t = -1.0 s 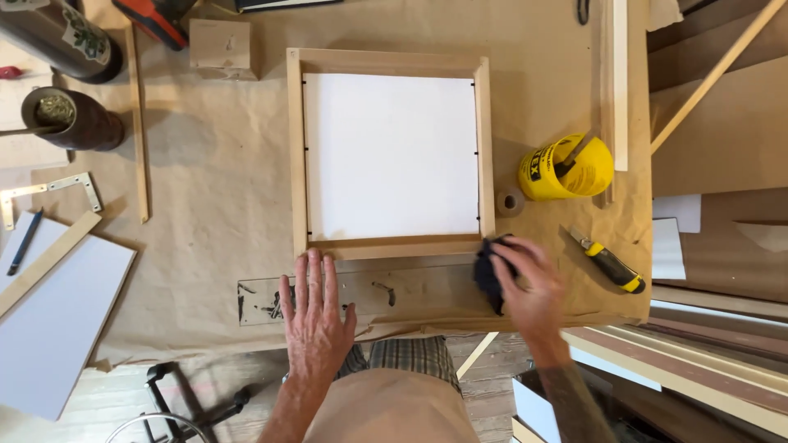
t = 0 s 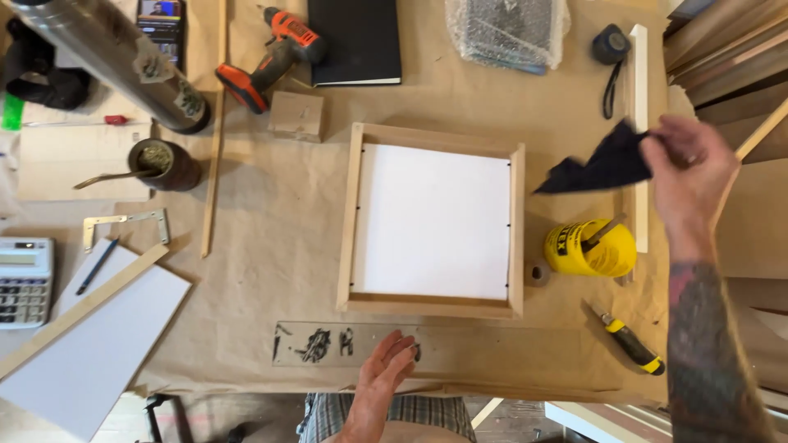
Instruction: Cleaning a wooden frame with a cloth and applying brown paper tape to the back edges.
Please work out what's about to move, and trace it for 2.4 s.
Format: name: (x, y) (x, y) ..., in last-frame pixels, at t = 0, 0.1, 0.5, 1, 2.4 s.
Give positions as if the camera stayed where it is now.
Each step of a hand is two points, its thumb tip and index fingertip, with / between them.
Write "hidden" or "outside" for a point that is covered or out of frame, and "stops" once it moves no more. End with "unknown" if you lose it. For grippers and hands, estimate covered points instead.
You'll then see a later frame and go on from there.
black cloth: (603, 165) (622, 144) (616, 147) stops
left hand: (404, 344)/(399, 328) (406, 339)/(402, 326) (412, 331)/(410, 320) (403, 306)/(399, 312) (327, 176)/(329, 198)
right hand: (634, 147)/(650, 123) (650, 130)/(656, 111) (522, 124)/(521, 110) (429, 123)/(467, 134) (524, 198)/(511, 220)

